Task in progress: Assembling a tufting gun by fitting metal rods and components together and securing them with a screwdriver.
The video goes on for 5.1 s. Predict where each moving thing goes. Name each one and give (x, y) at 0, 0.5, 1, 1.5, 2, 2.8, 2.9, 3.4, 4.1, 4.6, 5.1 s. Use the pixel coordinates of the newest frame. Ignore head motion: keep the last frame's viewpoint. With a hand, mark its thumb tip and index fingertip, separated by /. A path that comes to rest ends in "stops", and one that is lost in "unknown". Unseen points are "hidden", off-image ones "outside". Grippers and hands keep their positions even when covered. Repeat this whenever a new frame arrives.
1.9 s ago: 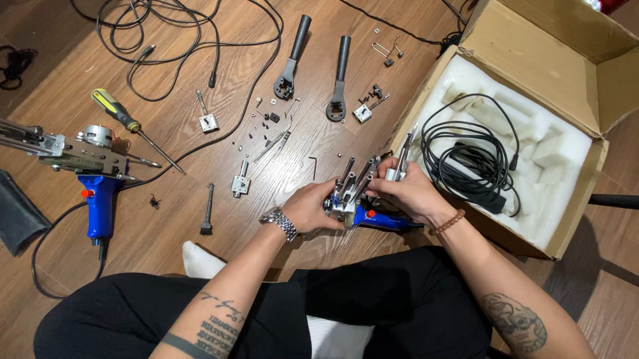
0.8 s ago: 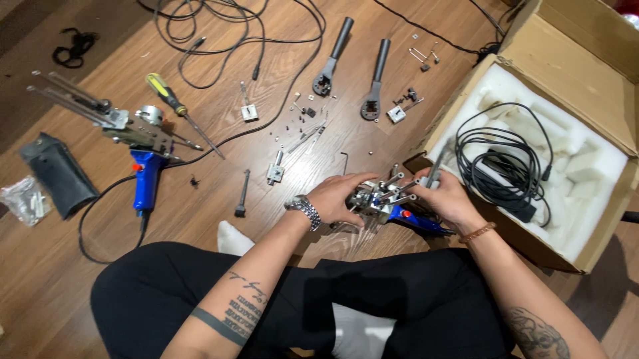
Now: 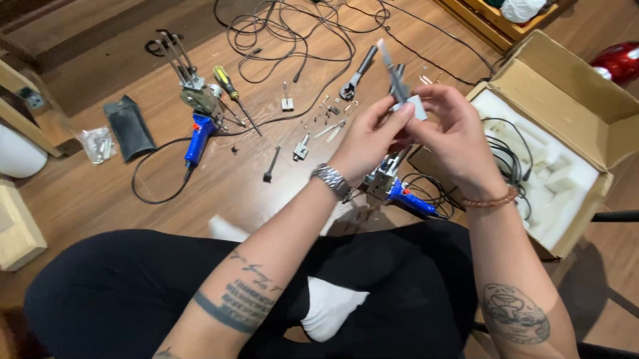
metal scissor block assembly: (404, 98) (328, 148) (320, 173) (312, 166) (303, 158) (295, 155) (297, 157) (300, 162) (302, 160) (301, 158) (297, 161)
small black screwdriver: (330, 217) (330, 217) (330, 217) (330, 217) (343, 202) (340, 169) (344, 164) (340, 170) (342, 171) (340, 180) (330, 178)
left hand: (414, 107)/(409, 94) (336, 162)/(334, 141) (315, 179)/(326, 158) (304, 166)/(317, 150) (298, 156)/(307, 146) (296, 151)/(300, 149) (296, 150)/(302, 152) (296, 150)/(311, 156) (292, 150)/(310, 152) (309, 162)/(305, 148) (308, 166)/(312, 149)
right hand: (400, 117)/(413, 90) (409, 131)/(413, 124) (512, 119)/(507, 124) (348, 207)/(346, 207) (341, 215)/(340, 209) (354, 186)/(351, 168) (360, 181)/(355, 165) (360, 186)/(351, 170) (364, 188)/(357, 175) (357, 196)/(352, 189) (345, 193)/(341, 187)

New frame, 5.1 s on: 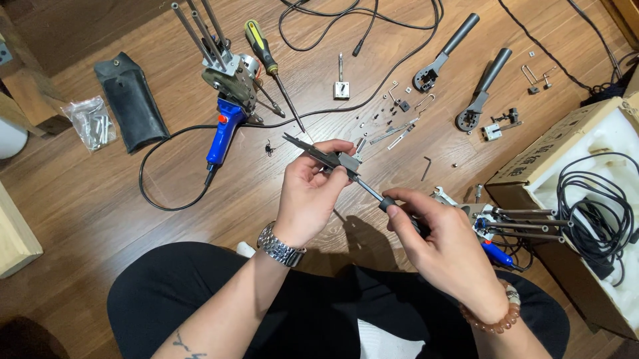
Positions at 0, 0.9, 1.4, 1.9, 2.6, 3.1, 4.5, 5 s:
metal scissor block assembly: (332, 161) (339, 167) (335, 163) (306, 143) (312, 144) (317, 146) (335, 154) (338, 154)
small black screwdriver: (386, 203) (378, 203) (383, 203) (381, 207) (380, 202) (370, 210) (362, 213) (362, 213)
left hand: (344, 168)/(353, 150) (348, 180)/(357, 163) (344, 170)/(347, 147) (316, 150)/(313, 127) (322, 154)/(317, 130) (326, 153)/(314, 136) (342, 161)/(329, 144) (343, 163)/(334, 151)
right hand: (390, 212)/(382, 200) (383, 208)/(375, 199) (389, 210)/(380, 199) (387, 215)/(381, 198) (387, 214)/(384, 193) (371, 220)/(368, 201) (360, 225)/(361, 211) (360, 224)/(361, 208)

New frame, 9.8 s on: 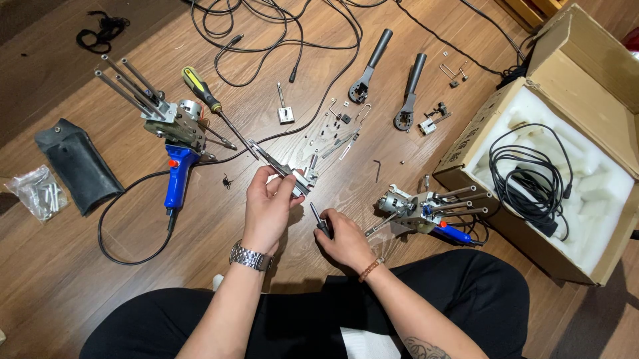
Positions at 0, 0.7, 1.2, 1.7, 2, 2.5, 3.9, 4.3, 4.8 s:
metal scissor block assembly: (287, 174) (287, 173) (289, 174) (287, 172) (291, 171) (297, 171) (300, 176) (300, 176) (292, 173)
small black screwdriver: (321, 223) (322, 223) (321, 224) (331, 202) (342, 200) (347, 204) (348, 211) stops
left hand: (294, 177)/(288, 171) (293, 177)/(289, 171) (293, 176)/(289, 170) (290, 174)/(287, 168) (297, 174)/(291, 166) (309, 178)/(294, 170) (318, 184)/(298, 177) (318, 184)/(299, 177) (298, 174)/(289, 170)
right hand: (317, 233)/(322, 219) (318, 235)/(321, 220) (318, 237)/(321, 219) (328, 211)/(326, 194) (343, 210)/(341, 184) (347, 212)/(340, 191) (355, 213)/(338, 201) (356, 212)/(339, 202) (353, 216)/(342, 206)

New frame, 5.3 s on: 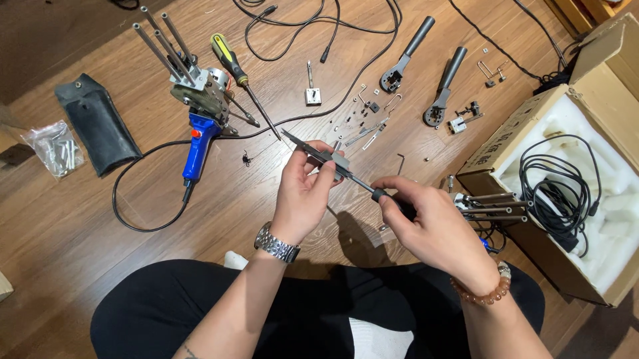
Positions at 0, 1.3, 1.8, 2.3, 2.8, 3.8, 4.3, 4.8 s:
metal scissor block assembly: (326, 159) (311, 164) (307, 165) (309, 163) (310, 162) (315, 166) stops
small black screwdriver: (379, 195) (351, 182) (344, 182) (345, 177) (343, 174) (339, 160) (342, 156) (354, 161)
left hand: (331, 163)/(330, 153) (315, 169)/(311, 162) (313, 169)/(308, 161) (312, 168)/(309, 161) (311, 165)/(307, 158) (318, 166)/(307, 166) (317, 165)/(314, 163) (326, 169)/(321, 158)
right hand: (383, 200)/(369, 192) (349, 193)/(358, 195) (366, 186)/(356, 186) (356, 180)/(356, 181) (353, 178)/(349, 176) (336, 170)/(327, 147) (339, 161)/(328, 132) (345, 169)/(340, 145)

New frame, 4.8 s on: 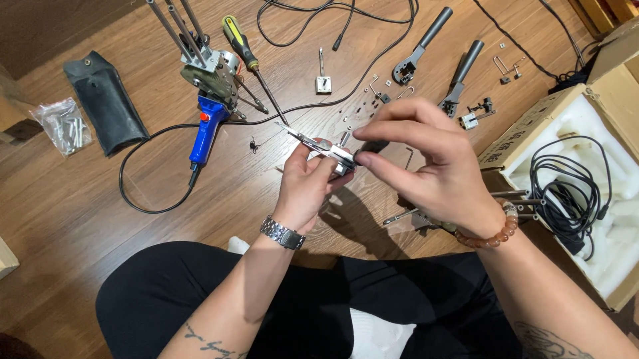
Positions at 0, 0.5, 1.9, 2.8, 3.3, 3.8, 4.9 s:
metal scissor block assembly: (327, 153) (335, 155) (342, 160) (367, 198) (371, 202) (370, 202) (375, 208)
small black screwdriver: (369, 149) (380, 149) (408, 140) (395, 173) (395, 175) (407, 176) (418, 189)
thin flat metal blade: hidden hidden hidden (363, 174) (367, 177) (364, 173) (386, 179)
left hand: (336, 158)/(331, 147) (341, 160)/(335, 149) (348, 167)/(347, 151) (366, 207)/(378, 183) (371, 209)/(383, 184) (367, 209)/(379, 189) (374, 212)/(385, 200)
right hand: (360, 157)/(357, 132) (386, 152)/(376, 130) (420, 142)/(429, 101) (361, 137)/(357, 145) (363, 140)/(360, 146) (377, 137)/(370, 135) (395, 151)/(389, 161)

